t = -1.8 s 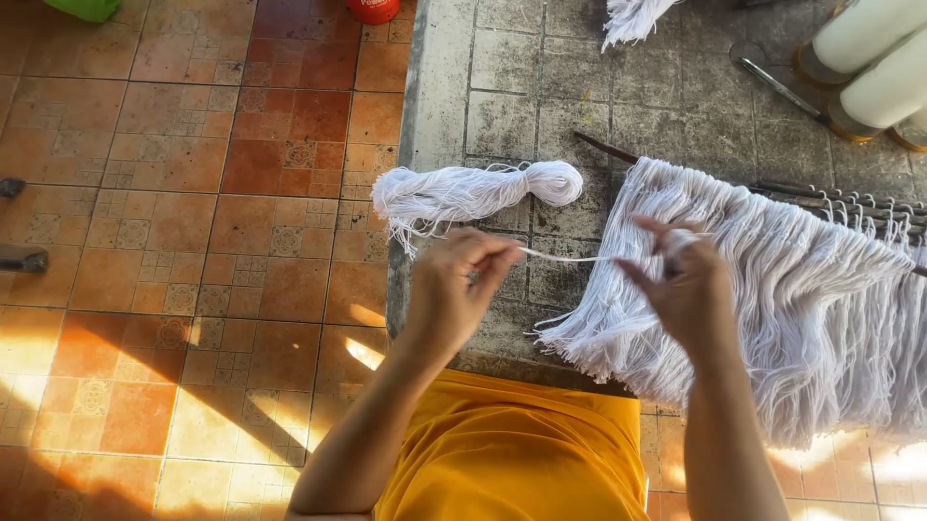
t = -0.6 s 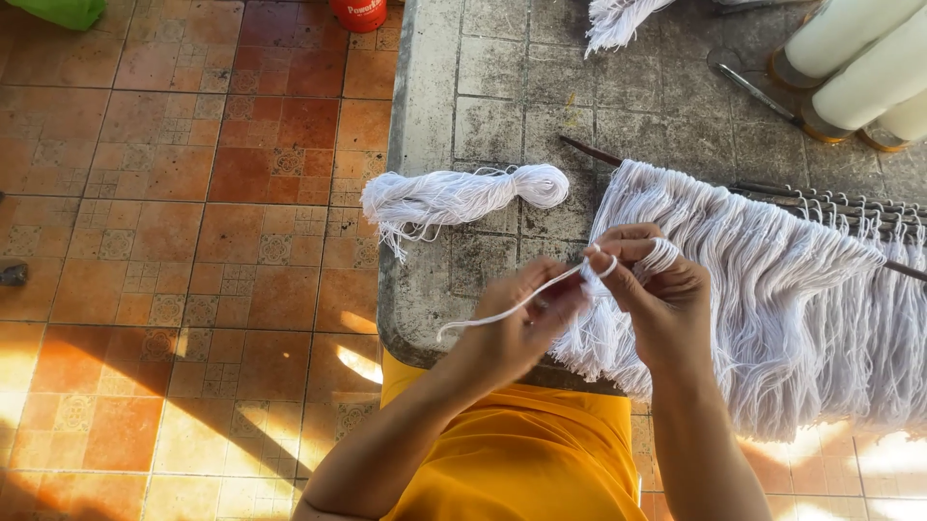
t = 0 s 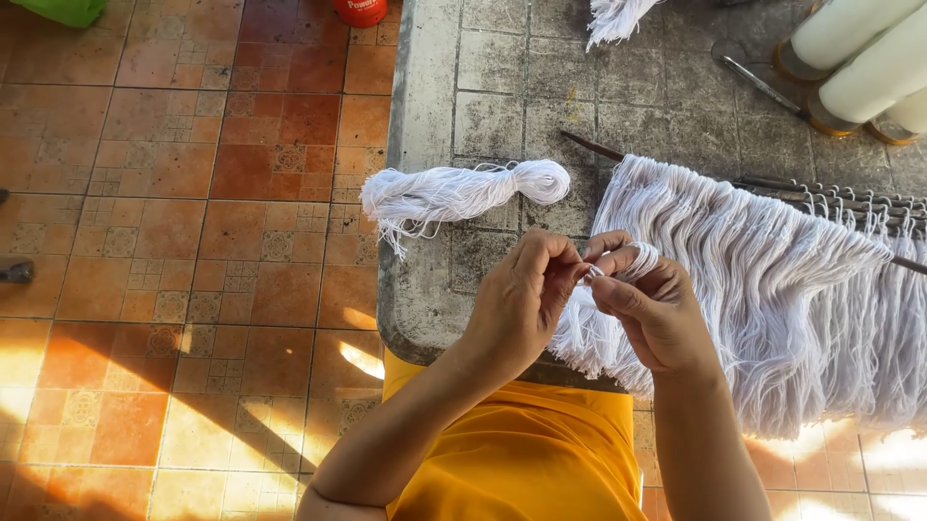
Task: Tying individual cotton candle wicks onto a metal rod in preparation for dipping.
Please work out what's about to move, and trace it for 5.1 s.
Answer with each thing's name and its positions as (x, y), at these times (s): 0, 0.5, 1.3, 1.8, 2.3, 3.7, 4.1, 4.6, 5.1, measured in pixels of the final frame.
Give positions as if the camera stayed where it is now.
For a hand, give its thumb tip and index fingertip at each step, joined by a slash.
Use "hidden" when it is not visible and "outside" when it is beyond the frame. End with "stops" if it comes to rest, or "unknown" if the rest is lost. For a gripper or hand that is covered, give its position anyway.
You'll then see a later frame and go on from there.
bunch of looped white wicks: (640, 262) (633, 253) (633, 257) (641, 254) (618, 268) (689, 166) (585, 177) (657, 275) (734, 212)
single white wick strand: (591, 272) (590, 266) (572, 263) (581, 267) hidden hidden hidden hidden hidden
single white wick strand: hidden hidden hidden hidden hidden hidden hidden (574, 396) (559, 244)
left hand: (579, 264)/(569, 266) (581, 270)/(581, 265) (564, 263)/(566, 268) (568, 275)/(568, 281) (591, 272)/(585, 269) (526, 191)/(525, 184) (514, 184)/(519, 173) (547, 203)/(565, 193) (490, 255)/(504, 248)
right hand: (592, 285)/(593, 278) (605, 255)/(593, 264) (563, 276)/(571, 264) (586, 268)/(590, 263) (645, 248)/(604, 220) (637, 176)/(638, 171) (548, 193)/(548, 189) (599, 301)/(601, 294) (684, 224)/(692, 211)

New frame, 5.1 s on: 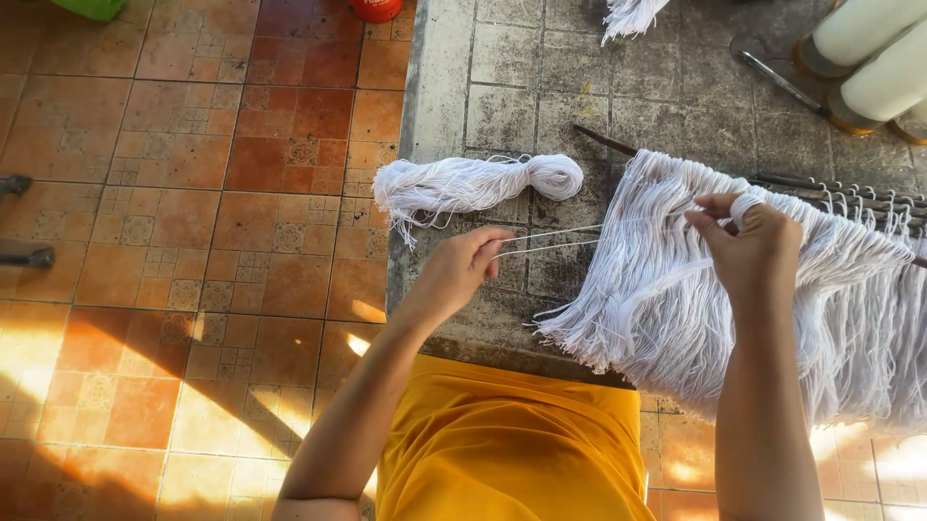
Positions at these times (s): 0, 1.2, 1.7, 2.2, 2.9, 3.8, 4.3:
bunch of looped white wicks: (744, 210) (538, 265) (773, 228) (626, 243) (658, 264) (640, 259) (635, 257)
single white wick strand: (565, 239) (611, 242) (592, 222) (555, 252) (509, 334) (588, 268) (580, 266)
left hand: (496, 249)/(510, 241) (496, 270)/(491, 269) (470, 237)/(475, 236) (533, 259)/(540, 259) (586, 269)/(591, 259) (574, 256)/(582, 260) (588, 263)/(592, 237)
right hand: (693, 221)/(702, 209) (503, 284)/(496, 276) (720, 201)/(729, 216) (571, 252)/(568, 246) (586, 286)/(595, 274) (590, 270)/(591, 271) (606, 261)/(600, 272)

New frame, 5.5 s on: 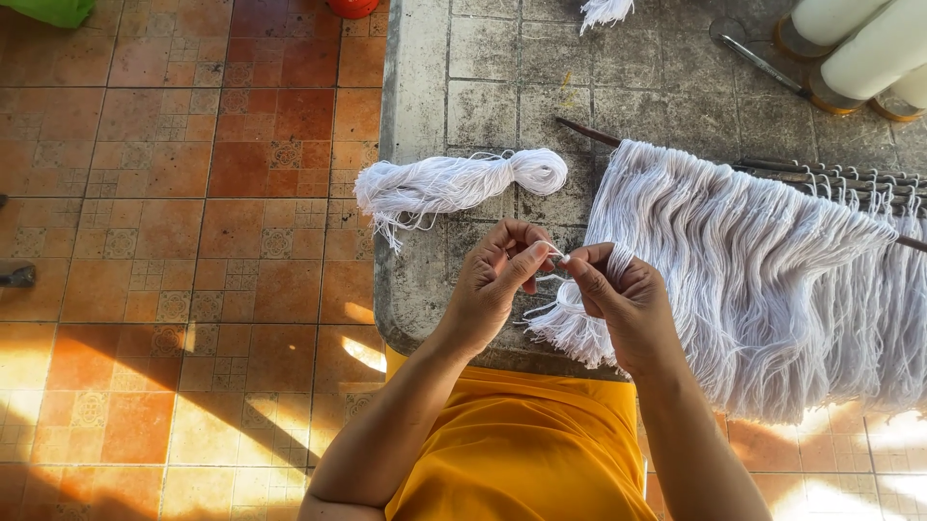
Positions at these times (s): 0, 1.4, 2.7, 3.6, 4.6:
bunch of looped white wicks: (618, 262) (603, 264) (646, 220) (575, 163) (649, 214)
left hand: (541, 250)/(543, 256) (578, 261)/(574, 246) (506, 194)/(509, 174) (510, 185)/(511, 173) (557, 233)/(583, 209)
right hand: (575, 264)/(571, 267) (631, 248)/(581, 222) (686, 139)/(682, 166) (540, 186)/(539, 177) (585, 212)/(594, 204)

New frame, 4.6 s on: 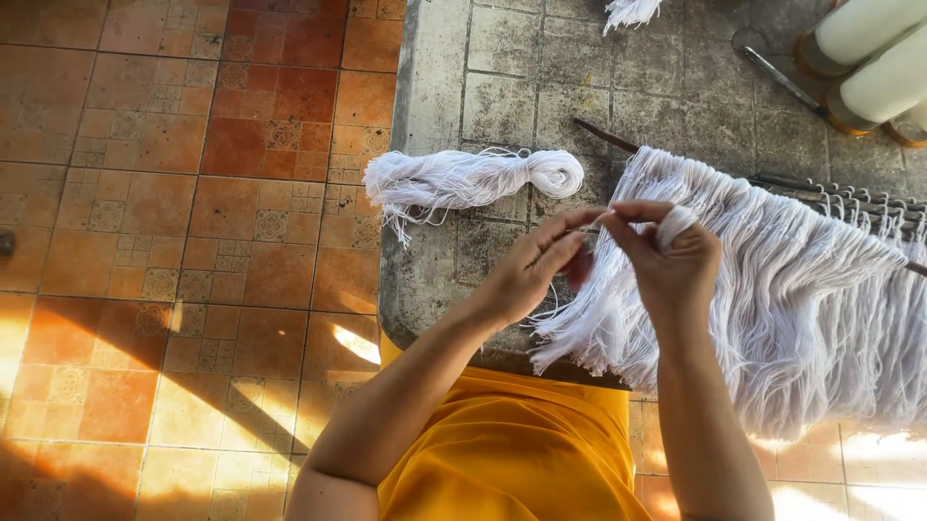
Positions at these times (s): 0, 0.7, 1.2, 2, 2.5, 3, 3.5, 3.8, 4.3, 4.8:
bunch of looped white wicks: (674, 227) (713, 235) (549, 246) (553, 246) (587, 265) (630, 265) (629, 264) (772, 248) (825, 256) (615, 245)
single white wick strand: (591, 226) (549, 247) (580, 240) (575, 238) (643, 247) (650, 244) (649, 245) (584, 272) (638, 234) (558, 258)
left hand: (579, 241)/(605, 217) (459, 246)/(453, 243) (478, 250)/(471, 254) (461, 240)/(448, 237) (504, 232)/(499, 213) (588, 279)/(586, 277) (584, 282)/(576, 281) (529, 259)/(542, 243) (506, 243)/(507, 232) (552, 257)/(558, 254)
right hand: (606, 220)/(617, 213) (659, 221)/(673, 227) (520, 267)/(525, 262) (530, 269)/(534, 265) (535, 272)/(535, 275) (590, 262)/(577, 253) (588, 262)/(577, 249) (740, 219)/(731, 231) (798, 220)/(778, 238) (554, 271)/(568, 244)

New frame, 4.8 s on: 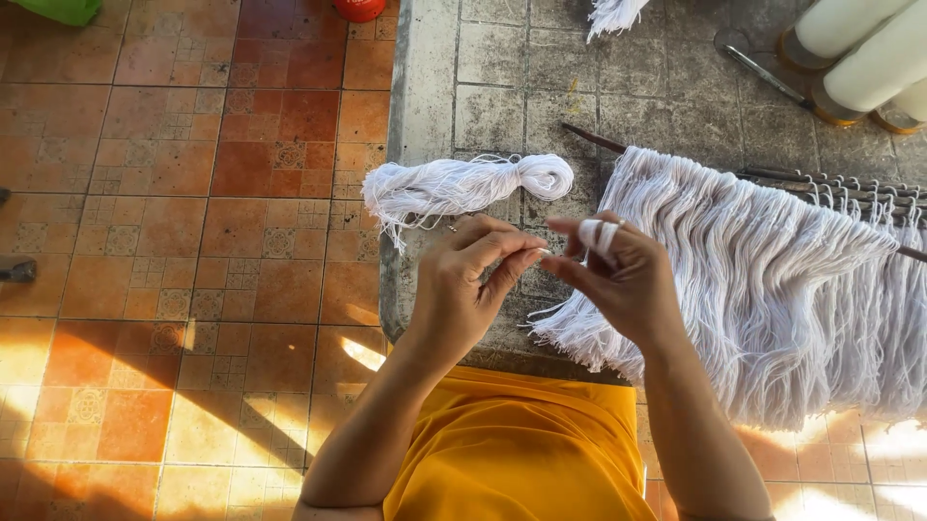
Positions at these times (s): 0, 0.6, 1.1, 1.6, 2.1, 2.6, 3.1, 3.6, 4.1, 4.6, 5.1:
bunch of looped white wicks: (598, 237) (641, 268) (642, 251) (626, 261) (620, 252) (618, 264) (601, 255) (619, 260) (618, 262) (625, 279) (629, 267)
single white wick strand: (543, 252) (509, 275) (531, 275) (582, 267) (585, 260) (562, 259) (559, 264) (571, 269) (568, 265) (564, 256) hidden
left hand: (535, 251)/(541, 247) (566, 279)/(565, 270) (580, 292)/(574, 278) (572, 259)/(563, 261) (576, 265)/(578, 262) (545, 248)/(542, 255) (554, 243)/(549, 259) (574, 247)/(563, 259) (555, 240)/(548, 253) (553, 239)/(549, 253) (577, 266)/(571, 274)
right hand: (541, 265)/(553, 239) (588, 285)/(588, 275) (594, 260)/(599, 262) (589, 278)/(594, 277) (602, 261)/(589, 271) (587, 268)/(580, 274) (579, 277)/(575, 284) (600, 267)/(565, 259) (593, 270)/(568, 263) (568, 274)/(566, 280) (565, 281)/(568, 272)

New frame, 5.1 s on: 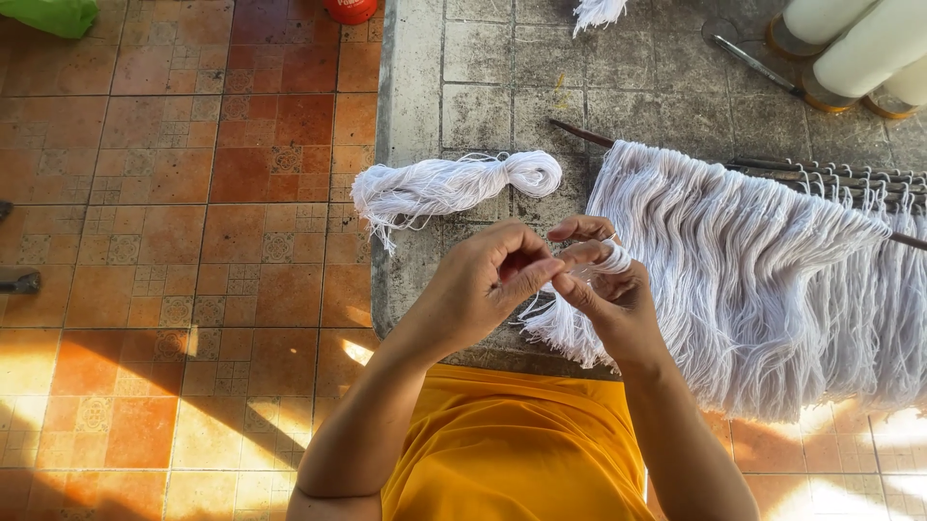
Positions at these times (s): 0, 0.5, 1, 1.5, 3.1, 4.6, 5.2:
bunch of looped white wicks: (610, 260) (601, 267) (611, 258) (617, 258) hidden (530, 253) (516, 261)
single white wick strand: hidden hidden hidden hidden hidden (565, 255) (593, 249)
left hand: (554, 261)/(550, 269) (567, 262)/(560, 247) (561, 288)/(557, 279) (572, 296)/(577, 301) (520, 188)/(532, 171) (456, 276)/(443, 275) (479, 272)/(477, 261)
right hand: (546, 276)/(550, 267) (646, 245)/(577, 202) (674, 225)/(609, 195) (664, 212)/(627, 206) unknown

